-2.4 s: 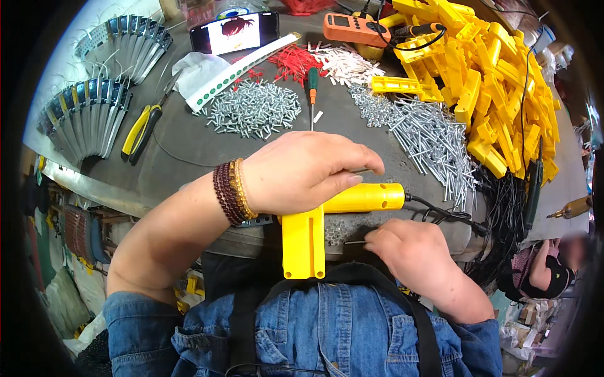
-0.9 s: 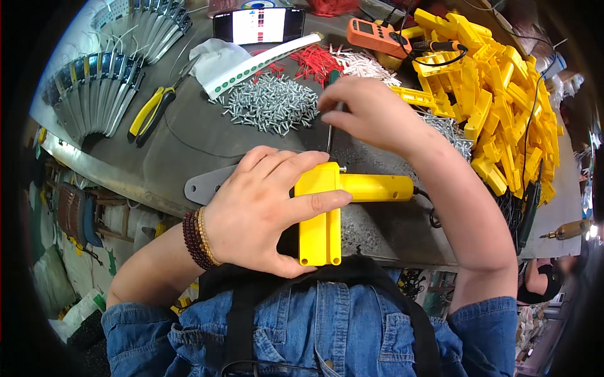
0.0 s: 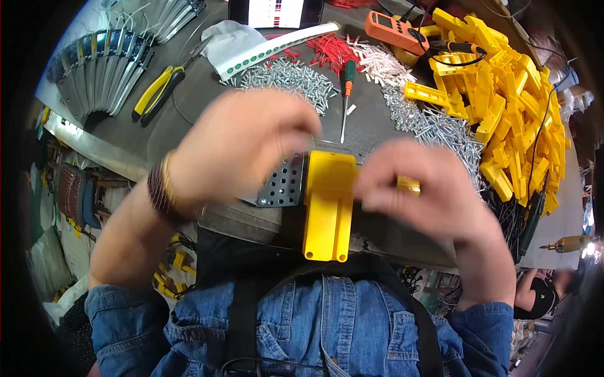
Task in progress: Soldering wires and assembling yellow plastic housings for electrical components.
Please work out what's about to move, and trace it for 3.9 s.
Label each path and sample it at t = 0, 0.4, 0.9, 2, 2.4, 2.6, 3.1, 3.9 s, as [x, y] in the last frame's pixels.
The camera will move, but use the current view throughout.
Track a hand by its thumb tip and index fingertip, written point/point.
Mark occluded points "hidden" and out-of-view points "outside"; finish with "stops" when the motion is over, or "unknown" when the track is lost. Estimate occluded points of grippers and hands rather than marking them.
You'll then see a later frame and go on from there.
yellow pipe welder with metal plate and cord: [329, 184] [329, 184] [329, 184] [329, 184] [329, 184] [329, 184] [323, 232] [346, 196]
dark green electric screwdriver: [531, 221] [531, 221] [531, 221] [531, 221] [531, 221] [531, 221] [531, 221] [547, 219]
left hand: [298, 146]/[301, 143] [309, 277]/[311, 257] [299, 227]/[302, 211] [293, 115]/[292, 108] [338, 147]/[330, 146] [335, 148]/[327, 145] [370, 207]/[375, 180] [352, 207]/[381, 174]
right hand: [366, 203]/[361, 185] [353, 273]/[347, 261] [357, 272]/[352, 256] [358, 116]/[359, 111] [410, 207]/[416, 199] [409, 206]/[414, 196] [412, 188]/[406, 180] [532, 231]/[543, 229]

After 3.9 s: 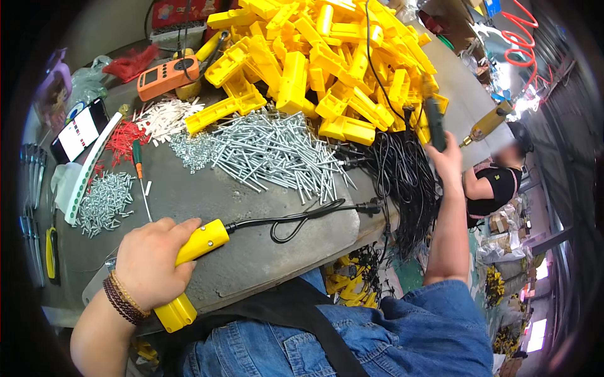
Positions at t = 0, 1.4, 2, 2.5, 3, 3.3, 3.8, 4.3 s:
yellow pipe welder with metal plate and cord: [179, 262] [202, 298] [206, 299] [207, 303] [209, 299] [211, 267] [211, 264] [162, 219]
dark green electric screwdriver: [435, 123] [206, 190] [203, 201] [237, 185] [151, 199] [289, 253] [160, 284] [180, 293]
left hand: [189, 267]/[194, 225] [233, 234]/[219, 225] [231, 237]/[218, 228] [225, 246]/[218, 223] [224, 244]/[219, 210] [217, 214]/[208, 198] [206, 208]/[210, 206] [217, 207]/[211, 201]
right hand: [429, 143]/[442, 132] [251, 201]/[217, 103] [239, 213]/[206, 128] [329, 211]/[207, 131] [275, 153]/[189, 111] outside/[328, 334] outside/[151, 304] outside/[185, 357]

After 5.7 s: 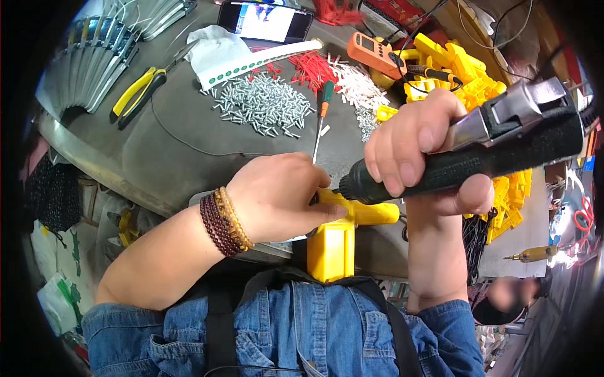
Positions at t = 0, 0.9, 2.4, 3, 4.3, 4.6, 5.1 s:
yellow pipe welder with metal plate and cord: [331, 231] [318, 233] [304, 234] [309, 230] [319, 230] stops
dark green electric screwdriver: [458, 156] [462, 219] [418, 253] [426, 257] [423, 256] stops
left hand: [332, 214]/[315, 193] [290, 245]/[322, 204] [285, 241]/[320, 199] [357, 149]/[353, 146] [289, 245]/[286, 234] [288, 245]/[284, 234] [288, 242]/[291, 233]
right hand: [504, 224]/[434, 136] [501, 230]/[496, 199] [459, 267]/[456, 238] [459, 271]/[456, 238] [462, 270]/[457, 240] [464, 265]/[458, 237] [459, 265]/[455, 239]

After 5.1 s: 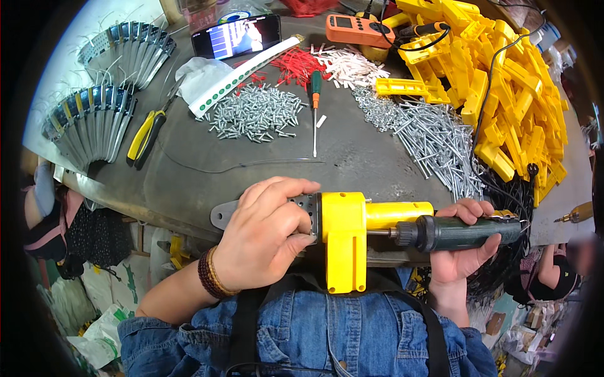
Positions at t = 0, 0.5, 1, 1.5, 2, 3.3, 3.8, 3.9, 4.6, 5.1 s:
dark green electric screwdriver: [458, 233] [456, 236] [455, 239] [471, 217] [463, 201] [454, 201] [456, 197] stops
left hand: [303, 242]/[300, 233] [310, 242]/[301, 234] [308, 242]/[300, 236] [306, 245]/[299, 234] [311, 244]/[291, 227] [306, 248]/[328, 198] [358, 124]/[355, 122] [359, 126]/[356, 123] [291, 203]/[290, 196] [295, 204]/[295, 194]
right hand: [500, 243]/[492, 211] [500, 251]/[495, 214] [500, 261]/[497, 226] [516, 232]/[513, 197] [511, 207]/[498, 186] [491, 216]/[487, 171] [488, 213]/[480, 167] [488, 215]/[483, 169] [510, 215]/[498, 173] [503, 204]/[493, 169]

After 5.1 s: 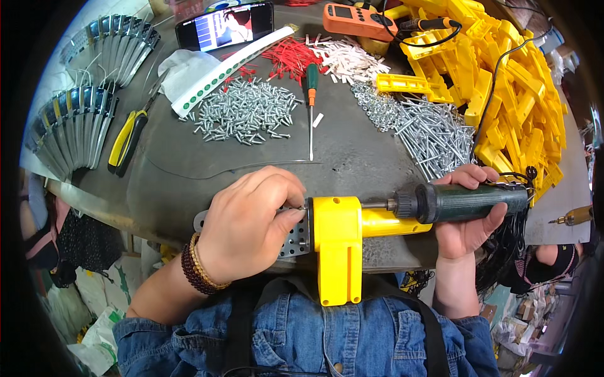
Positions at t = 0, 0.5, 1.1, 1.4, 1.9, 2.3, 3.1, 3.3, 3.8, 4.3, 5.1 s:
yellow pipe welder with metal plate and cord: [338, 227] [338, 227] [338, 227] [338, 227] [338, 227] [338, 227] [338, 227] [338, 227] [341, 224] [324, 299] [220, 137]
dark green electric screwdriver: [460, 204] [458, 202] [460, 206] [463, 207] [463, 211] [470, 212] [525, 252] [551, 242] [540, 217] stops
yellow and black pliers: [130, 133] [130, 133] [130, 138] [100, 124] [74, 146] [246, 90] [79, 140] [112, 142] stops
left hand: [291, 213]/[292, 203] [295, 217]/[295, 208] [131, 167]/[120, 162] [76, 147]/[71, 143] [50, 134]/[77, 78] [305, 62]/[305, 32] [38, 147]/[60, 116] [87, 159]/[86, 157] [286, 250]/[291, 190] [224, 249]/[259, 319] [183, 180]/[184, 155]
right hand: [508, 215]/[498, 177] [509, 217]/[499, 177] [497, 220]/[493, 173] [494, 221]/[490, 177] [493, 222]/[488, 174] [492, 224]/[488, 179] [527, 299]/[542, 260] [573, 260]/[572, 225] [488, 257]/[494, 245] [501, 210]/[505, 198] [386, 6]/[390, 4]

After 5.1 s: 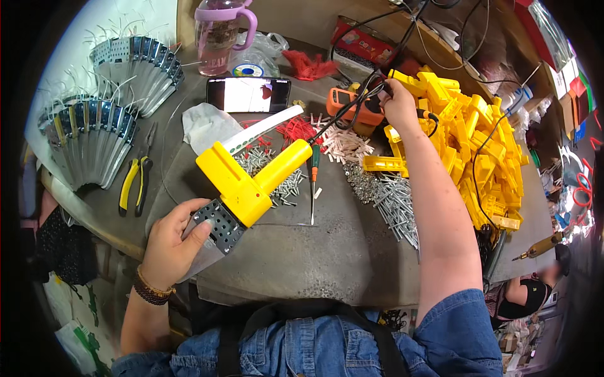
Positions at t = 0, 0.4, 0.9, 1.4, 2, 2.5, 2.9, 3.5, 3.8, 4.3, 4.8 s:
metal heating plate with white wires: hidden hidden hidden [312, 278] [300, 266] [311, 271] [315, 272] stops
black plastic ring spacer: hidden hidden hidden [384, 162] [390, 246] [344, 290] [328, 278] [340, 276] [347, 274] [347, 274] hidden
yellow plastic housing with handle: hidden hidden hidden hidden hidden hidden hidden [441, 232] [344, 203] [331, 221] [354, 232]
few long steel bolts: hidden hidden hidden hidden hidden hidden hidden hidden hidden [430, 223] [408, 268]
left hand: [206, 226]/[207, 203] [209, 232]/[200, 203] [79, 165]/[61, 167] [275, 287]/[276, 270] [348, 280]/[349, 273] [333, 294]/[357, 257] [323, 291]/[341, 258] [373, 273]/[404, 245] [353, 243]/[346, 206] [341, 252]/[326, 211] [363, 261]/[356, 225]
right hand: [378, 91]/[382, 88] [379, 106]/[385, 99] [392, 161]/[392, 155] [399, 166]/[399, 159] [401, 256]/[399, 237] [351, 298]/[351, 281] [411, 250]/[413, 242] [448, 271]/[451, 265] [417, 243]/[424, 231] [424, 228]/[428, 221] [407, 269]/[413, 261]

